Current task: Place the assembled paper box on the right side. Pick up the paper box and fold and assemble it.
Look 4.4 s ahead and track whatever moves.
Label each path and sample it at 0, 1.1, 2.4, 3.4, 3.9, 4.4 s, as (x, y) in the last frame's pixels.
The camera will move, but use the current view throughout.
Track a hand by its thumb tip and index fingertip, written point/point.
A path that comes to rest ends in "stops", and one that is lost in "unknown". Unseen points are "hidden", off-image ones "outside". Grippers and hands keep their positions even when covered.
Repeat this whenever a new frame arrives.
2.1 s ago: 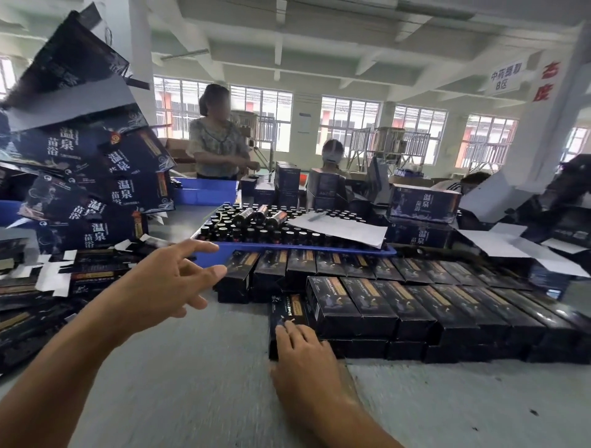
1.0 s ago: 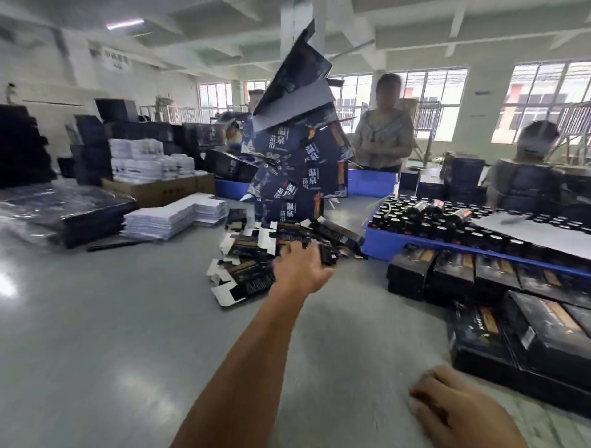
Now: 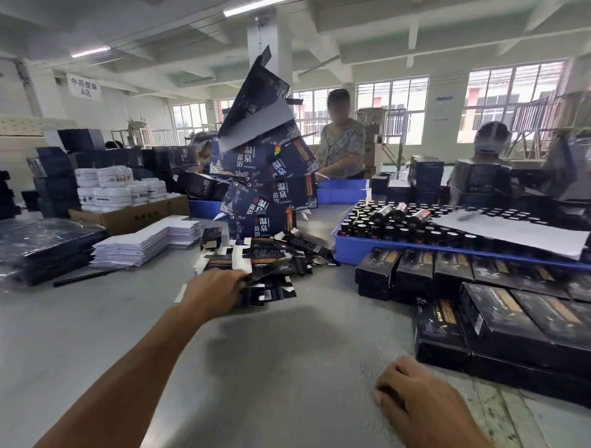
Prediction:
black printed paper box: (242, 277) (425, 296) (447, 284) (433, 282) (443, 277) (450, 281)
left hand: (240, 279)/(244, 281) (424, 341)/(444, 268) (470, 328)/(474, 257) (447, 320)/(462, 261) (461, 319)/(470, 256) (475, 327)/(462, 236)
right hand: (368, 387)/(369, 384) (480, 288)/(478, 280) (490, 285)/(480, 240) (472, 309)/(461, 257) (475, 283)/(488, 262) (480, 275)/(481, 269)

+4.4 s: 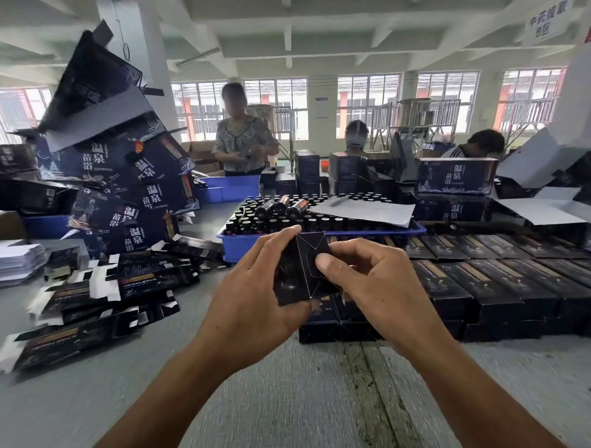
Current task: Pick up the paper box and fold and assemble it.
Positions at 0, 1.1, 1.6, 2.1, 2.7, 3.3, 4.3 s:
black printed paper box: (300, 268) (305, 239) (305, 277) (310, 297) (306, 300) (310, 300) (327, 311)
left hand: (322, 306)/(302, 225) (279, 243)/(251, 206) (292, 264)/(289, 212) (294, 259)/(297, 230) (298, 268)/(302, 230) (300, 261)/(291, 215) (295, 254)/(309, 226)
right hand: (319, 258)/(320, 252) (323, 291)/(324, 253) (342, 240)/(348, 188) (350, 240)/(328, 231) (344, 238)/(336, 225) (341, 244)/(331, 231) (345, 241)/(328, 231)

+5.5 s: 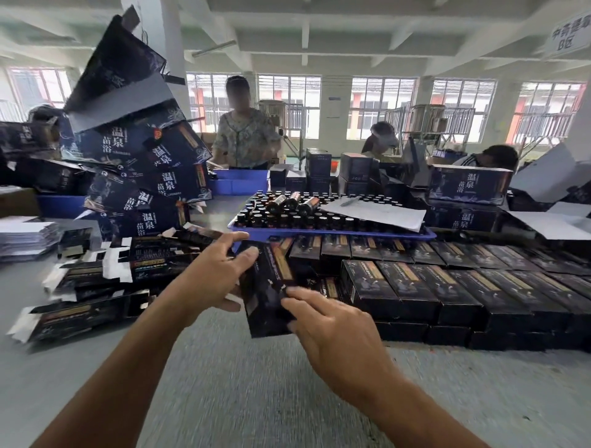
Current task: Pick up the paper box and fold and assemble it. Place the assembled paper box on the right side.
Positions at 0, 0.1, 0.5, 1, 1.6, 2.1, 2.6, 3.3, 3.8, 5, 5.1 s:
black printed paper box: (268, 288) (266, 307) (271, 304) (269, 305) (260, 333) (276, 294) (329, 290) stops
black printed paper box: (78, 315) (78, 315) (78, 315) (78, 315) (78, 315) (78, 315) (78, 315) (176, 345) (192, 342) (239, 371) (235, 361)
left hand: (255, 247)/(257, 238) (258, 257)/(257, 245) (249, 288)/(238, 281) (283, 331)/(271, 305) (215, 352)/(225, 306) (202, 341)/(218, 334) (201, 341)/(215, 328) (209, 348)/(199, 341) (223, 359)/(199, 310) (280, 429)/(264, 318) (273, 415)/(256, 309)
right hand: (290, 326)/(282, 299) (299, 320)/(289, 310) (292, 339)/(284, 319) (297, 337)/(296, 338) (268, 363)/(277, 316) (269, 323)/(279, 296) (277, 392)/(270, 362) (259, 398)/(255, 381) (259, 387)/(253, 373) (288, 347)/(289, 329) (294, 334)/(292, 323)

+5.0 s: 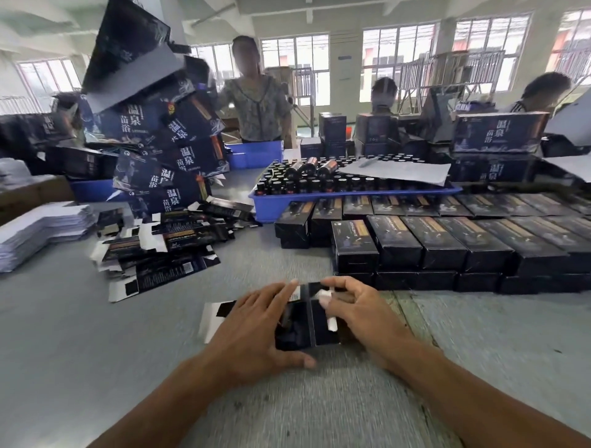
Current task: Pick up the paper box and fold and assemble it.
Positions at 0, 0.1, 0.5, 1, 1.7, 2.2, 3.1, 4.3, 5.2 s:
black printed paper box: (275, 319) (271, 310) (272, 306) (278, 297) (281, 295) (278, 291) (287, 295) (290, 279) (299, 302)
left hand: (317, 364)/(294, 272) (310, 353)/(286, 264) (306, 350)/(287, 272) (300, 328)/(304, 276) (288, 323)/(293, 280) (283, 316)/(291, 280) (297, 320)/(285, 260) (294, 314)/(300, 266) (295, 297)/(269, 248)
right hand: (319, 296)/(318, 281) (324, 284)/(321, 275) (315, 300)/(307, 291) (318, 294)/(313, 260) (321, 292)/(312, 269) (301, 319)/(302, 271) (312, 294)/(310, 282) (312, 302)/(330, 257) (316, 284)/(323, 245)

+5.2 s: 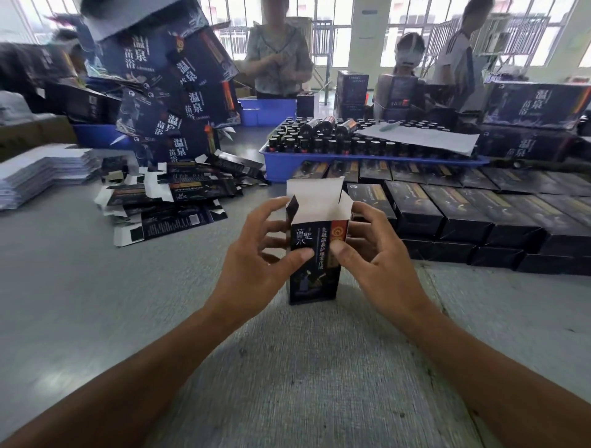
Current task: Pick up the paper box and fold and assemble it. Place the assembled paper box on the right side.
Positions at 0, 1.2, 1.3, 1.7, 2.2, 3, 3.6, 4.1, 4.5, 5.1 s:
black printed paper box: (315, 257) (319, 262) (319, 263) (320, 262) (318, 262) (287, 248) (320, 238) (321, 221) stops
black printed paper box: (171, 223) (171, 223) (171, 223) (171, 223) (171, 223) (171, 223) (171, 223) (171, 223) (171, 221) (214, 243)
left hand: (310, 251)/(287, 197) (297, 231)/(306, 213) (295, 233)/(304, 215) (301, 231)/(297, 215) (293, 230)/(303, 210) (270, 225)/(261, 210) (268, 242)/(258, 222) (230, 231)/(221, 212) (206, 228)/(186, 217) (236, 261)/(211, 212)
right hand: (333, 241)/(345, 201) (348, 224)/(349, 197) (345, 224)/(349, 186) (350, 216)/(342, 207) (344, 229)/(336, 219) (305, 305)/(293, 253) (320, 260)/(320, 230) (295, 285)/(290, 263) (293, 274)/(281, 265) (297, 277)/(285, 272)

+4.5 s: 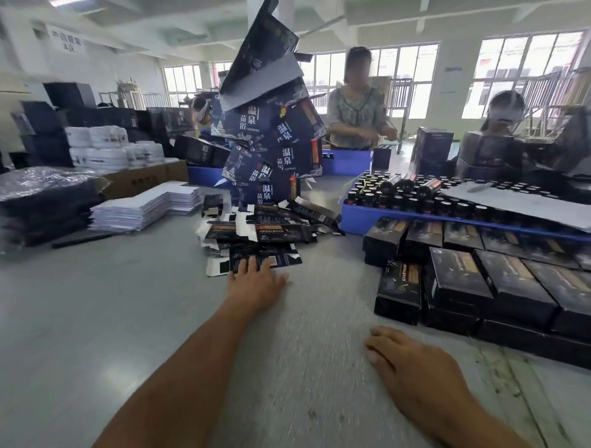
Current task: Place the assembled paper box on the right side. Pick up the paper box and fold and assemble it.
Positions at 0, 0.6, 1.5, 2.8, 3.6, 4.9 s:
black printed paper box: (254, 260) (290, 288) (338, 312) (350, 320) (351, 316) (356, 323)
left hand: (283, 272)/(266, 258) (308, 311)/(291, 258) (358, 344)/(342, 280) (353, 356)/(371, 318) (343, 353)/(373, 315) (362, 361)/(373, 294)
right hand: (369, 340)/(356, 326) (373, 344)/(358, 334) (395, 320)/(391, 317) (389, 326)/(396, 291) (377, 339)/(380, 301) (381, 330)/(382, 322)

